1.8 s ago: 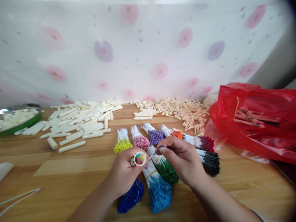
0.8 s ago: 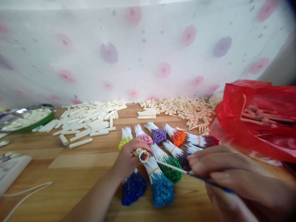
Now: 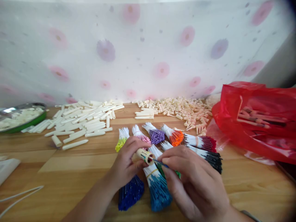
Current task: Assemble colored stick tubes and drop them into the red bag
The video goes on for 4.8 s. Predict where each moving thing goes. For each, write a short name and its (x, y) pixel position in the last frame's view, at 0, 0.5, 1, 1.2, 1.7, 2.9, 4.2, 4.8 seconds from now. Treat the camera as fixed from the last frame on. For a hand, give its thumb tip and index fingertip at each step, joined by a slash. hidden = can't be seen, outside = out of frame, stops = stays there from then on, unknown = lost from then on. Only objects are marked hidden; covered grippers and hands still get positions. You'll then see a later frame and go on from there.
cream pen tube with colored sticks: (145, 156) (147, 153) (146, 151) (145, 149) (142, 145) (143, 158) (147, 159) (148, 158)
blue-tipped stick: (162, 163) (155, 156) hidden hidden hidden hidden hidden hidden
small cream plunger cap: hidden hidden hidden hidden hidden (164, 150) (160, 163) (160, 161)
left hand: (149, 162)/(151, 148) (143, 157)/(147, 142) (144, 154)/(142, 139) (143, 152)/(141, 139) (140, 149)/(144, 144) (141, 160)/(149, 153) (147, 159)/(152, 158) (148, 161)/(153, 157)
right hand: (168, 169)/(160, 169) (162, 157)/(156, 157) (157, 151)/(155, 155) (157, 151)/(154, 151) (177, 137)/(170, 134) (173, 151)/(162, 143) (158, 175)/(157, 164) (160, 169)/(159, 160)

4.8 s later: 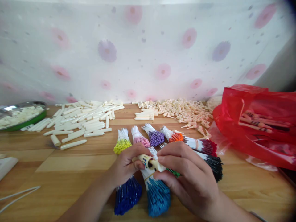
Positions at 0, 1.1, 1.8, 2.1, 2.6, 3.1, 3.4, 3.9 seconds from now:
cream pen tube with colored sticks: (146, 162) (148, 155) (147, 153) (147, 156) (147, 157) (145, 161) (146, 163) (148, 163)
small cream plunger cap: (158, 165) (157, 154) (156, 150) (155, 153) (156, 158) (164, 168) (159, 168) (154, 166)
left hand: (146, 165)/(152, 160) (148, 159)/(146, 160) (147, 157)/(144, 158) (148, 161)/(144, 166) (149, 160)/(150, 155) (147, 162)/(151, 156) (149, 162)/(152, 159) (149, 165)/(152, 159)
right hand: (158, 174)/(157, 165) (162, 154)/(157, 157) (159, 150)/(156, 153) (160, 155)/(155, 156) (165, 165)/(158, 158) (177, 181)/(167, 175) (168, 175)/(159, 177) (160, 170)/(155, 170)

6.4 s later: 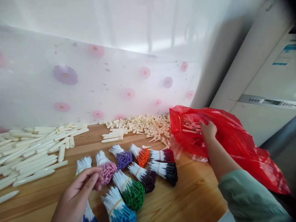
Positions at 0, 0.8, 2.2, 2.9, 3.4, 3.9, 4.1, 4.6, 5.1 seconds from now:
cream slotted pen tube: hidden hidden (87, 163) (100, 192) (85, 193) (92, 194) (92, 196) (93, 202) (94, 206)
yellow-tipped stick: hidden hidden hidden (108, 182) (111, 179) (98, 194) (91, 203) (93, 211) (97, 207)
left hand: (99, 174)/(100, 171) (63, 167)/(66, 164) (86, 172)/(85, 168) (95, 192)/(105, 189) (102, 188)/(105, 187) (105, 189)/(101, 195) (106, 190)/(101, 197) (107, 196)/(100, 205) (107, 203)/(100, 212)
right hand: (202, 118)/(204, 117) (114, 141)/(115, 138) (90, 173)/(96, 167) (106, 186)/(107, 187) (120, 175)/(117, 175) unknown

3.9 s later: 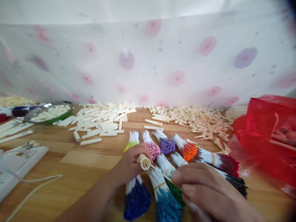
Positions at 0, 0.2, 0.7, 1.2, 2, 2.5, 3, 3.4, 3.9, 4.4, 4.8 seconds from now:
cream slotted pen tube: (144, 162) (145, 164) (145, 169) (146, 173) (153, 167) (156, 160) (157, 162) (158, 159) (150, 148) (154, 158) (154, 161)
yellow-tipped stick: (159, 169) (156, 175) (159, 185) (161, 182) (161, 172) (166, 162) hidden hidden hidden hidden hidden
left hand: (156, 164)/(151, 166) (157, 165)/(151, 168) (156, 170)/(150, 174) (156, 176)/(151, 180) (155, 173)/(159, 165) (154, 163)/(155, 157) (157, 166)/(155, 161) (156, 162)/(154, 157) (148, 150)/(146, 149) (145, 155)/(151, 154) (146, 157)/(154, 154)

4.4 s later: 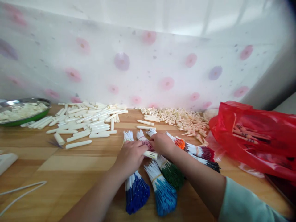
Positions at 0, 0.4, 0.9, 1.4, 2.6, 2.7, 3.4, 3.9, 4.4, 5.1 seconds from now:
cream slotted pen tube: (150, 155) (150, 158) (150, 157) (150, 159) (149, 156) (147, 152) (151, 161) (156, 169) stops
pink-tipped stick: hidden hidden hidden hidden (160, 157) (160, 156) (203, 174) (188, 179) (186, 177) (183, 172)
left hand: (143, 152)/(147, 151) (143, 154)/(150, 151) (143, 155)/(148, 153) (144, 154)/(150, 152) (155, 160)/(155, 162) (156, 158)/(155, 161) (161, 162)/(158, 162) (163, 168)/(161, 173) (163, 170)/(160, 175) (163, 171)/(160, 175)
right hand: (151, 142)/(151, 144) (146, 143)/(150, 142) (148, 143)/(149, 140) (148, 142)/(150, 139) (162, 159)/(160, 159) (162, 159)/(159, 157) (212, 176)/(205, 173) (189, 189)/(195, 187) (190, 189)/(192, 185) (186, 182)/(188, 177)

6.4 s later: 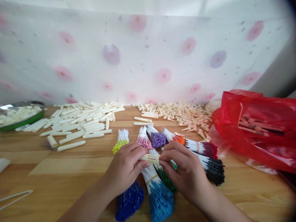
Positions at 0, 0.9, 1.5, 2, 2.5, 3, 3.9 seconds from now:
cream slotted pen tube: (150, 159) (146, 149) (139, 139) (139, 139) (139, 140) (151, 180) (140, 171)
purple-tipped stick: hidden hidden hidden hidden (163, 136) (154, 164) (154, 158)
left hand: (150, 161)/(149, 157) (145, 153)/(143, 149) (136, 142)/(135, 144) (137, 143)/(136, 142) (136, 142)/(137, 141) (149, 166)/(154, 164) (150, 162)/(152, 165)
right hand: (161, 159)/(159, 164) (170, 143)/(164, 142) (161, 135)/(162, 136) (158, 135)/(161, 135) (173, 139)/(174, 141) (160, 165)/(160, 167) (154, 160)/(155, 160)

